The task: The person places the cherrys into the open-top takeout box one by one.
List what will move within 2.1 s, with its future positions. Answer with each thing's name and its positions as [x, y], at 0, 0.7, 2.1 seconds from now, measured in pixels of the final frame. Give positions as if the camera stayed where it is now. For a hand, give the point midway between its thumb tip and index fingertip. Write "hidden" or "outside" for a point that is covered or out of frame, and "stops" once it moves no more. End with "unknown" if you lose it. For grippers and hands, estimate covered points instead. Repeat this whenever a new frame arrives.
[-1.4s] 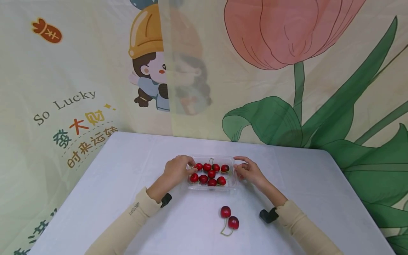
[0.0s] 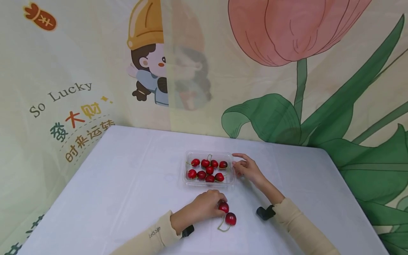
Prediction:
pair of red cherries with joined stems: [227, 214] [224, 206] [210, 169]
left hand: [224, 211] [220, 201] [206, 167]

